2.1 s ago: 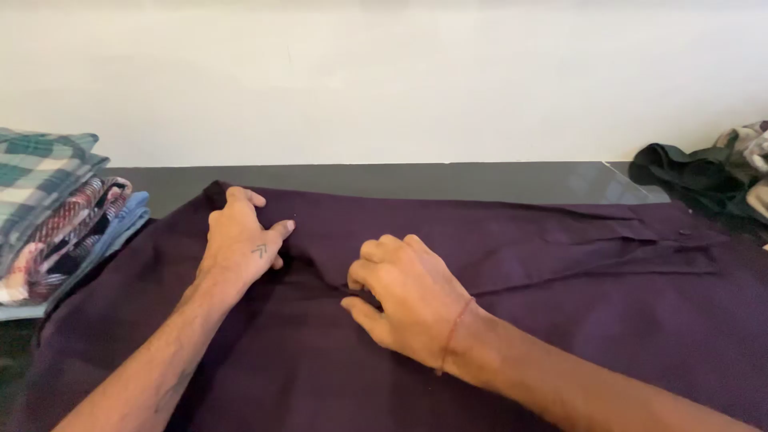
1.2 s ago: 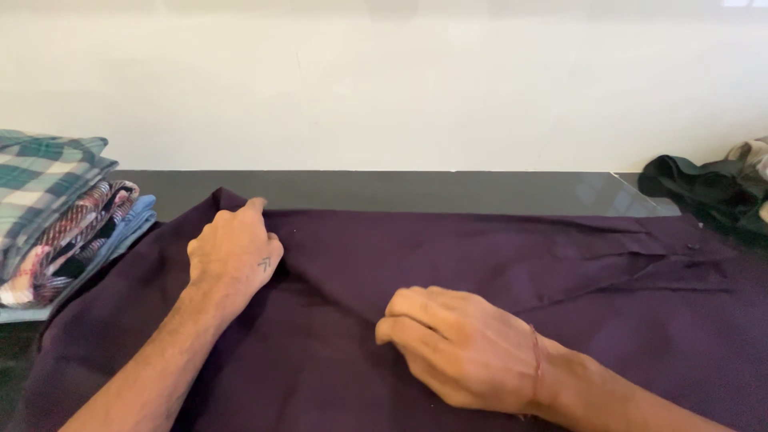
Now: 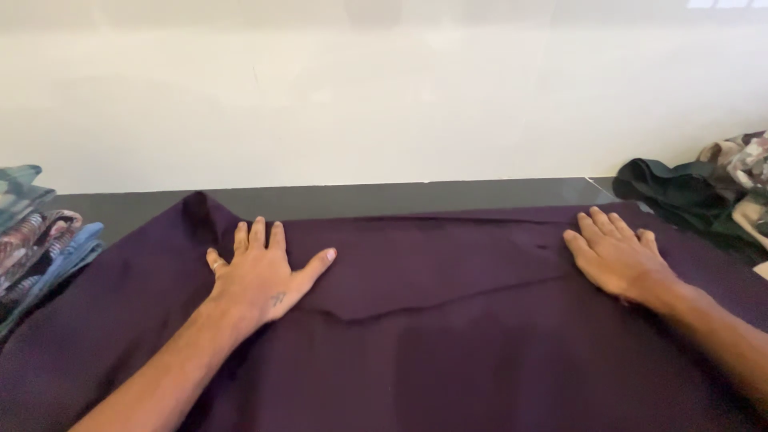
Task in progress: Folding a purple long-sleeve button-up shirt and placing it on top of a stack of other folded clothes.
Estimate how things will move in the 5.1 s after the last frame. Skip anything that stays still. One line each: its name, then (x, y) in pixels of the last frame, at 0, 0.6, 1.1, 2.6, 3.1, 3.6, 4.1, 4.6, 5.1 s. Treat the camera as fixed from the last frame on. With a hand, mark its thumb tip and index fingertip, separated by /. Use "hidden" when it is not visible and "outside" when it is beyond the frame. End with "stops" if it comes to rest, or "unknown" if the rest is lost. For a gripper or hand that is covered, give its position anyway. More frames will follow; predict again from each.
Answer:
purple long-sleeve button-up shirt: (372, 336) (383, 320) (389, 312) (398, 336) (398, 336) (398, 336) (398, 336) (412, 324) (391, 309)
left hand: (329, 255)/(270, 225) (226, 205)/(219, 205) (292, 204)/(265, 191) (359, 269)/(314, 229) (429, 356)/(374, 293) (394, 368)/(358, 295) outside outside/(319, 414) (339, 263)/(344, 255)
right hand: (571, 239)/(584, 214) (564, 229)/(578, 204) (580, 229)/(597, 201) (565, 249)/(568, 216) (454, 357)/(449, 303) (704, 351)/(673, 310) outside/(637, 398) outside/(680, 404) (744, 272)/(734, 271)

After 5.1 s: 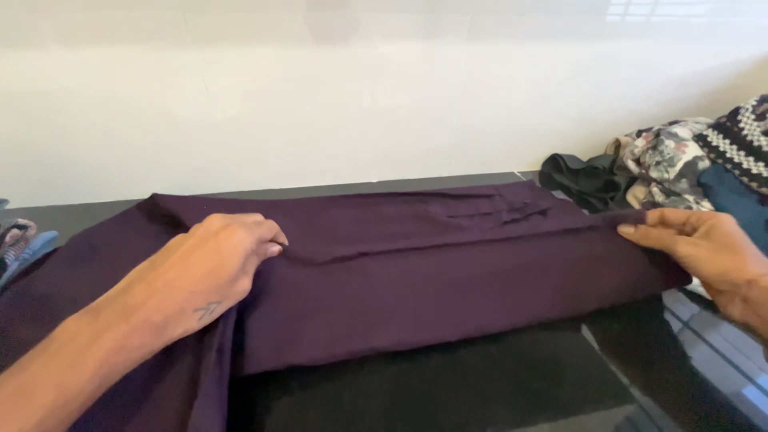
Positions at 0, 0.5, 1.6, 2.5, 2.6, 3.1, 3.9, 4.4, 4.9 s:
purple long-sleeve button-up shirt: (336, 294) (337, 290) (342, 277) (342, 277) (342, 277) (342, 277) (333, 288) (326, 298) (327, 292)
left hand: (275, 249)/(281, 243) (294, 267)/(288, 265) (410, 330)/(393, 276) (397, 317)/(387, 273) (401, 318)/(391, 270) (402, 318)/(391, 275) (239, 327)/(220, 321) (225, 292)/(213, 292) (228, 299)/(213, 297)
right hand: (630, 235)/(625, 236) (575, 238)/(596, 242) (585, 260)/(565, 231) (407, 298)/(391, 254) (417, 296)/(405, 250) (552, 253)/(550, 216) outside (326, 305)/(307, 324) (410, 286)/(396, 247)

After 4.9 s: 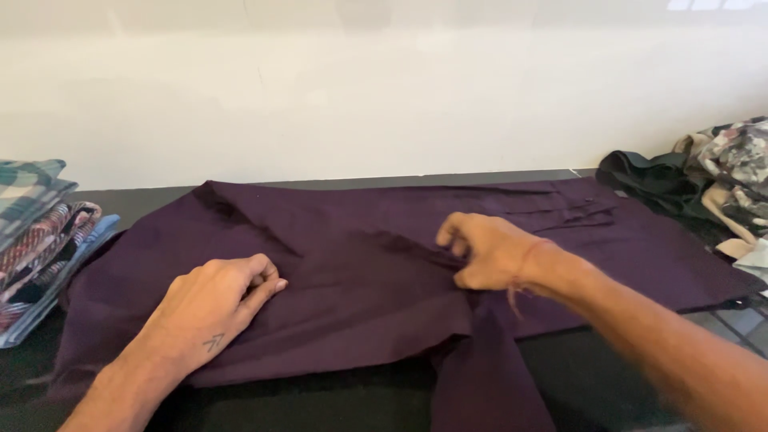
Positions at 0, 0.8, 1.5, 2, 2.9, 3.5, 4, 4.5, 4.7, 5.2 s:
purple long-sleeve button-up shirt: (378, 282) (404, 273) (380, 279) (371, 277) (375, 274) (370, 280) (378, 282) (382, 271) (379, 278) (385, 277)
left hand: (285, 281)/(269, 278) (388, 295)/(384, 267) (377, 307)/(364, 257) (378, 313)/(356, 249) (352, 319)/(374, 272) (356, 306)/(339, 246) (376, 327)/(352, 254) (345, 308)/(375, 262) (370, 288)/(356, 225) (377, 307)/(365, 252)
right hand: (461, 282)/(446, 241) (510, 423)/(458, 381) (637, 274)/(624, 263) (697, 209)/(693, 223) (717, 172)/(695, 183) (735, 214)/(730, 237) (700, 241)/(720, 257) (705, 224)/(750, 226) (715, 185)/(743, 202) (690, 246)/(715, 249)

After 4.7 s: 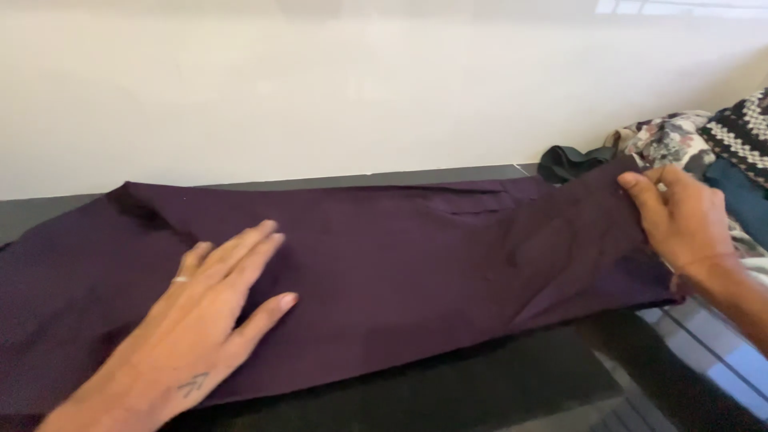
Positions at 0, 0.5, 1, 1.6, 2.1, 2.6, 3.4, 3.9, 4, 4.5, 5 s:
purple long-sleeve button-up shirt: (312, 286) (319, 284) (331, 285) (331, 285) (314, 288) (313, 287) (303, 295) (303, 295) (303, 295) (303, 295) (315, 292)
left hand: (288, 303)/(273, 233) (298, 322)/(287, 261) (368, 338)/(349, 267) (276, 363)/(285, 278) (105, 368)/(104, 344) (62, 401)/(5, 416) (326, 325)/(310, 250) (293, 343)/(278, 257) (289, 345)/(275, 262) (401, 289)/(368, 238) (471, 268)/(437, 227)
right hand: (626, 180)/(650, 196) (607, 239)/(628, 241) (412, 272)/(419, 242) (512, 251)/(518, 206) (517, 266)/(504, 238) (537, 276)/(503, 249) (422, 273)/(420, 229) (494, 264)/(483, 224) (493, 265)/(482, 225) (543, 232)/(541, 204) (581, 237)/(594, 222)

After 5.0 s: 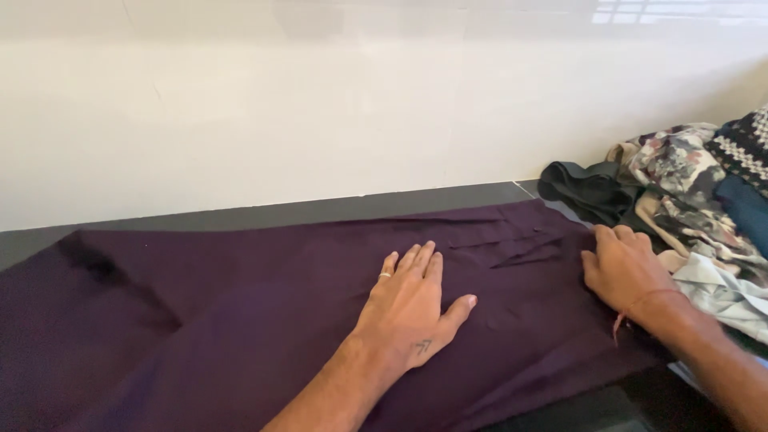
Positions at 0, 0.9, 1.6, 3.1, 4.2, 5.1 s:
purple long-sleeve button-up shirt: (300, 330) (309, 325) (307, 322) (275, 322) stops
left hand: (468, 299)/(430, 253) (461, 280)/(441, 257) (465, 249)/(429, 223) (406, 235)/(405, 239) (425, 285)/(362, 220) (504, 362)/(446, 256)
right hand: (585, 254)/(598, 238) (554, 219)/(574, 216) (532, 218)/(568, 198) (459, 205)/(478, 252) (429, 277)/(423, 226) (442, 288)/(433, 249)

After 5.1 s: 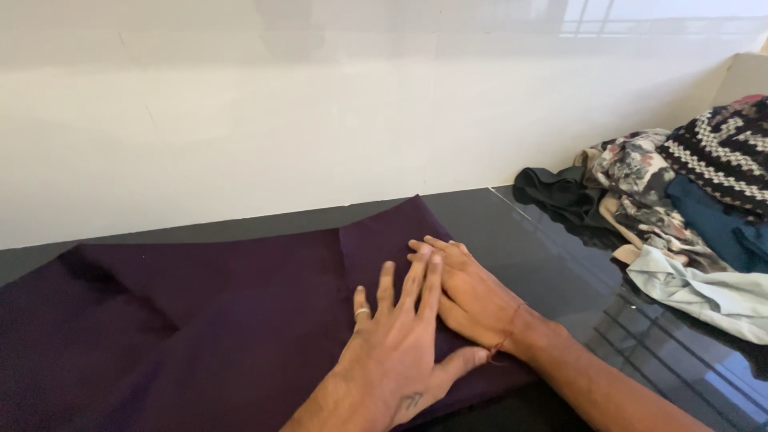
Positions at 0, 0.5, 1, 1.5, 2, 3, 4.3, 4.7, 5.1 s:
purple long-sleeve button-up shirt: (264, 334) (264, 334) (263, 328) stops
left hand: (486, 356)/(429, 259) (428, 302)/(392, 279) (374, 234)/(361, 224) (375, 218)/(341, 192) (381, 238)/(367, 215) (415, 256)/(376, 226) (402, 271)/(382, 227) (396, 257)/(363, 229) (394, 244)/(371, 230)
right hand: (427, 290)/(417, 253) (417, 300)/(418, 252) (422, 280)/(429, 251) (422, 282)/(425, 243) (418, 287)/(426, 247) (439, 284)/(430, 256) (353, 229)/(350, 215) (399, 215)/(405, 199) (410, 290)/(417, 262)

